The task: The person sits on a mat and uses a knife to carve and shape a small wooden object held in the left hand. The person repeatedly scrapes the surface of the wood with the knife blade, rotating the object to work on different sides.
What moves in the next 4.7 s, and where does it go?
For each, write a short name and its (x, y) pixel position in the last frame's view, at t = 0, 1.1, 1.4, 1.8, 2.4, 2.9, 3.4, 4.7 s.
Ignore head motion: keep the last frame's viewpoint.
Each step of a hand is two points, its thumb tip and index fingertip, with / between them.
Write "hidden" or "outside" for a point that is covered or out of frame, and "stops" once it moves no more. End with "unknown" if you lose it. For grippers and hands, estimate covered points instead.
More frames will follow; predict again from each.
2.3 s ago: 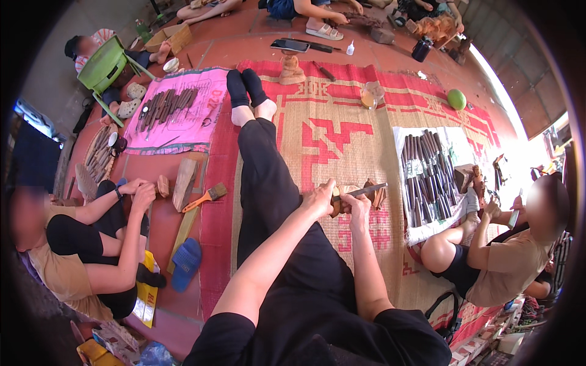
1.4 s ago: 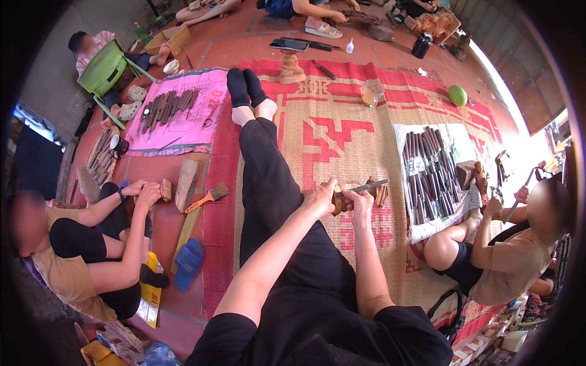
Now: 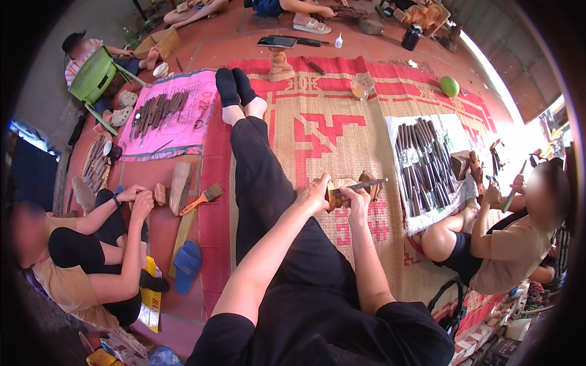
metal carving knife: (361, 186) (361, 185) (359, 188) (366, 196) (361, 204) (365, 204) (359, 201) (364, 197)
left hand: (329, 208)/(327, 183) (328, 212)/(326, 177) (326, 216)/(323, 179) (326, 219)/(325, 182) stops
right hand: (345, 188)/(347, 190) (343, 189)/(344, 191) (343, 191)/(344, 194) (350, 198)/(352, 200) (345, 207)/(347, 209) (349, 206)/(350, 209) (344, 204)/(346, 206) (346, 201)/(348, 202)

